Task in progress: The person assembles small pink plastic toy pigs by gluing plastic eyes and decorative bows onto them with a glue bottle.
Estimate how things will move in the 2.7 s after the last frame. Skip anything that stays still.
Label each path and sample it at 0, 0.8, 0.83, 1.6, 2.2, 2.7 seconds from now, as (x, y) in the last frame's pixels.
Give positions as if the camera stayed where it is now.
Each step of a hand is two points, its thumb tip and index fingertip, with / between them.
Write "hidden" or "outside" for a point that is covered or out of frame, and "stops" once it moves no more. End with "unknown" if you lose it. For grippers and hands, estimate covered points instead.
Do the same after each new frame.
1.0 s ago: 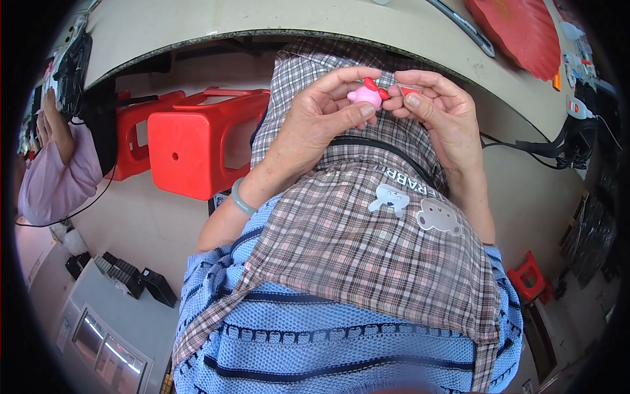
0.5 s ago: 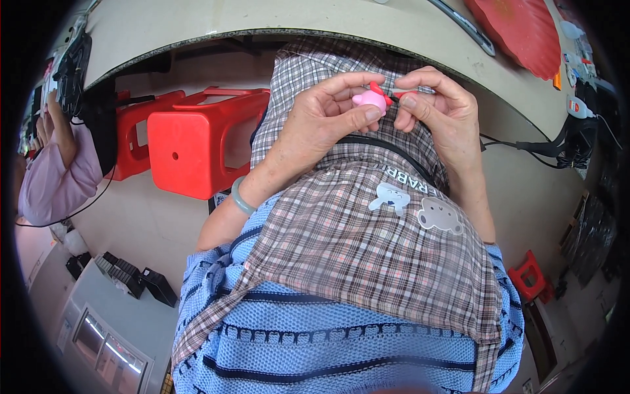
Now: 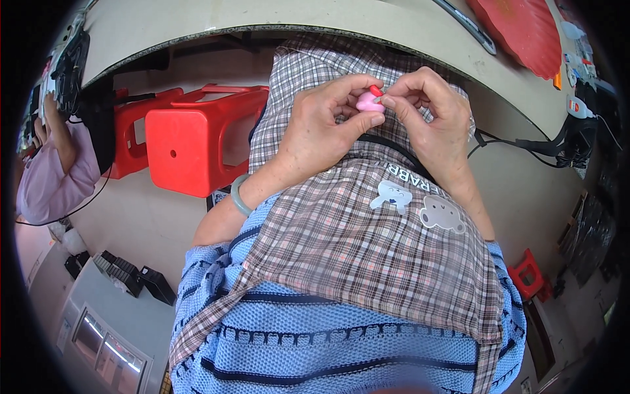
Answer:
pink plastic toy with red feet: (369, 100) (368, 101) (368, 102) (377, 103) (367, 88) (353, 80)
small blade with red grip: (381, 98) (378, 96) (378, 96) (398, 95) (420, 84) (465, 28)
left hand: (378, 117)/(377, 85) (380, 117)/(376, 87) (380, 118)/(376, 87) (381, 118)/(385, 80) (367, 100)/(371, 56) (348, 71)/(359, 66)
right hand: (387, 98)/(392, 91) (389, 100)/(393, 97) (389, 100)/(393, 97) (407, 97)/(413, 90) (426, 85)/(420, 75) (474, 25)/(465, 18)

